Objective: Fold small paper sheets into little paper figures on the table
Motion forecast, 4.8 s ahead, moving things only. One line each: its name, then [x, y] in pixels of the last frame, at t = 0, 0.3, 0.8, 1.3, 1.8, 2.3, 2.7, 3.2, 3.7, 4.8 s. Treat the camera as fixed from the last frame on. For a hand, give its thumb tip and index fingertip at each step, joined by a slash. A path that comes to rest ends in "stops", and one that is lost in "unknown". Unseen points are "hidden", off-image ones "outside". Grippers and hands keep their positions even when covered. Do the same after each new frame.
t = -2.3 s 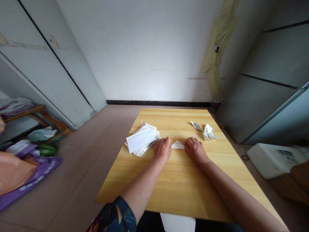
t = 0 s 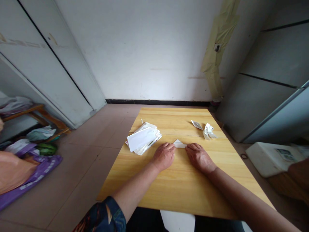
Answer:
small folded white paper: [179, 144] [178, 144] [179, 144] [178, 145] [178, 144] [176, 143] [176, 138] [171, 132] [173, 135] [174, 137]
left hand: [173, 153]/[177, 150] [174, 153]/[177, 151] [173, 153]/[176, 151] [172, 152]/[174, 150] [171, 152]/[173, 150] [168, 149]/[170, 147] [168, 149]/[171, 147] [176, 135]/[175, 135] [173, 140]/[175, 137] [170, 138]/[174, 129]
right hand: [187, 151]/[184, 152] [184, 149]/[181, 149] [184, 151]/[181, 151] [187, 151]/[185, 151] [185, 147]/[181, 141] [181, 145]/[183, 148] [182, 141]/[183, 145] [178, 136]/[177, 140] [177, 139]/[176, 138] [177, 138]/[177, 135]

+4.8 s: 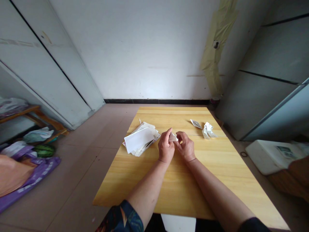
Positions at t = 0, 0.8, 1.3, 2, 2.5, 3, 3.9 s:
left hand: [169, 138]/[172, 129] [170, 137]/[172, 132] [171, 139]/[175, 134] [171, 140]/[173, 132] [171, 140]/[173, 133] [174, 143]/[174, 135] [174, 141]/[172, 133]
right hand: [175, 138]/[176, 135] [177, 140]/[173, 137] [179, 141]/[175, 136] [183, 135]/[180, 133] [181, 138]/[180, 133] [178, 141]/[177, 137] [177, 142]/[176, 138]

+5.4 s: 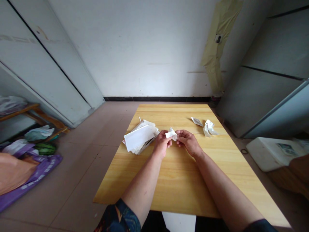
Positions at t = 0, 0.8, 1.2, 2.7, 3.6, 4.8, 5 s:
small folded white paper: [172, 135] [172, 134] [173, 134] [175, 142] [174, 143] [173, 146] [173, 146]
left hand: [174, 136]/[168, 135] [174, 136]/[168, 133] [175, 137]/[170, 135] [174, 141]/[173, 140] [169, 143]/[171, 144] [169, 147]/[171, 150] [169, 147]/[173, 149]
right hand: [176, 137]/[176, 133] [177, 139]/[175, 139] [175, 139]/[177, 143] [178, 143]/[176, 141] [177, 142]/[173, 140] [175, 145]/[174, 146] [175, 146]/[174, 145]

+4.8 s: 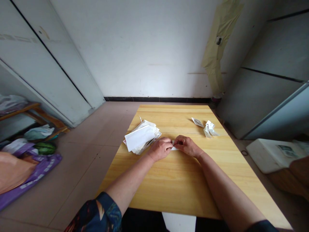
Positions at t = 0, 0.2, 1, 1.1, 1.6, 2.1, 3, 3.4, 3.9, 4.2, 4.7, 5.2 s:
right hand: [176, 146]/[175, 146] [176, 147]/[174, 146] [178, 147]/[173, 149] [177, 148]/[172, 149] [177, 148]/[170, 151] [180, 154]/[176, 154] [183, 155]/[178, 152] [179, 151]/[174, 143] [182, 156]/[176, 147] [183, 160]/[178, 150] [177, 151]/[172, 143] [183, 155]/[177, 146]

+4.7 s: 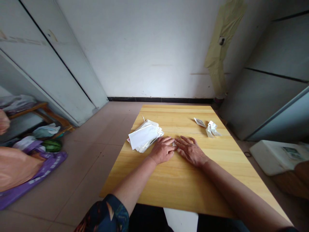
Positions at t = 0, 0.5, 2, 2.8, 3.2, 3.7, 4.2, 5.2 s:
left hand: [172, 150]/[177, 150] [173, 150]/[179, 148] [177, 154]/[178, 149] [177, 154]/[178, 148] [177, 154]/[179, 148] [177, 154]/[179, 148] [177, 155]/[179, 148] [170, 145]/[173, 141]
right hand: [179, 150]/[174, 142] [184, 153]/[179, 145] [179, 148]/[175, 142] [182, 143]/[178, 139] [185, 150]/[181, 144] [186, 154]/[180, 148] [185, 151]/[179, 146] [181, 144]/[174, 138]

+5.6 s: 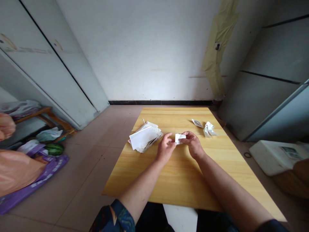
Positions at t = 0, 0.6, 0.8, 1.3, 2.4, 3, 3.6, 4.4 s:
small folded white paper: [180, 139] [176, 145] stops
left hand: [175, 143]/[172, 134] [171, 142]/[176, 137] [172, 146]/[175, 140] [172, 146]/[173, 149] [171, 144]/[172, 146] [170, 144]/[171, 146] [170, 143]/[170, 145] [172, 143]/[170, 143]
right hand: [181, 139]/[184, 137] [178, 145]/[179, 140] [180, 144]/[182, 140] [188, 148]/[184, 144] [181, 144]/[178, 144] [181, 143]/[180, 145] [181, 141]/[181, 143] [181, 141]/[181, 140]

